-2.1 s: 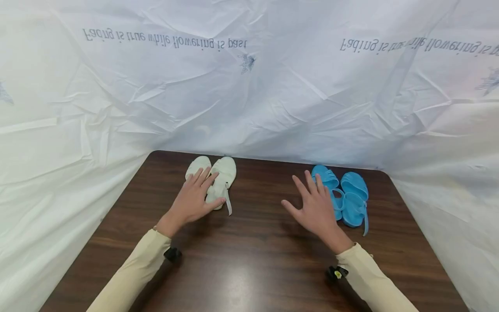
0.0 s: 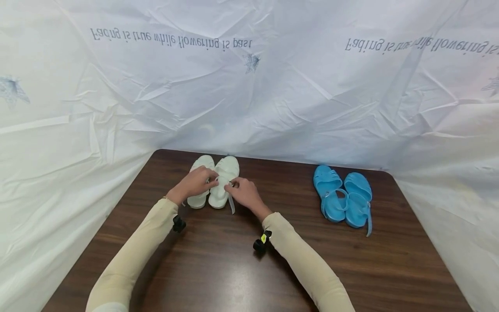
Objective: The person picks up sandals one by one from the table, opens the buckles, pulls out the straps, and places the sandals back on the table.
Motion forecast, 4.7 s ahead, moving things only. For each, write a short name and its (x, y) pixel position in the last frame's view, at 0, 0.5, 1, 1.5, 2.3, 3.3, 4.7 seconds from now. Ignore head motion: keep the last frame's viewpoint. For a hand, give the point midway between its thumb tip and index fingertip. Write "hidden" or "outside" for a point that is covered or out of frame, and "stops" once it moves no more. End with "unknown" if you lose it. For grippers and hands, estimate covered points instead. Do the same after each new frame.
white sandal: (224, 181) (224, 182) (224, 182) (232, 182) (260, 198) (270, 227) (271, 231)
left hand: (218, 185) (220, 182) (220, 180) (228, 178) (255, 198) (265, 227) (267, 236)
right hand: (227, 186) (229, 186) (229, 183) (240, 182) (270, 202) (281, 232) (282, 239)

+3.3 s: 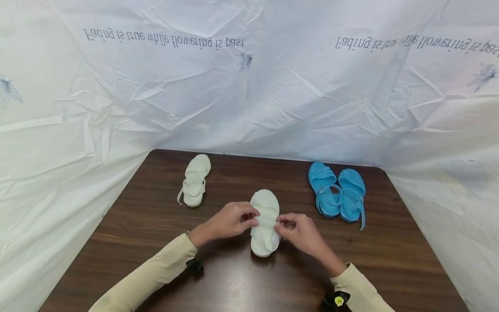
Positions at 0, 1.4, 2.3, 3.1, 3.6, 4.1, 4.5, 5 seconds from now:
left hand: (260, 223) (262, 232) (284, 235) (277, 242) stops
right hand: (276, 227) (277, 234) (280, 240) (280, 243) (281, 246) (280, 244) stops

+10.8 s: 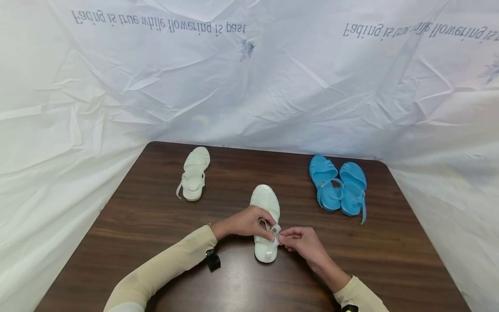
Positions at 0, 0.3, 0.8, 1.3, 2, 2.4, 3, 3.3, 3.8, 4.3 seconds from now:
left hand: (277, 238) (277, 239) (277, 239) (277, 238) (277, 237) (276, 234) (283, 232) (276, 232) (270, 225) (273, 225)

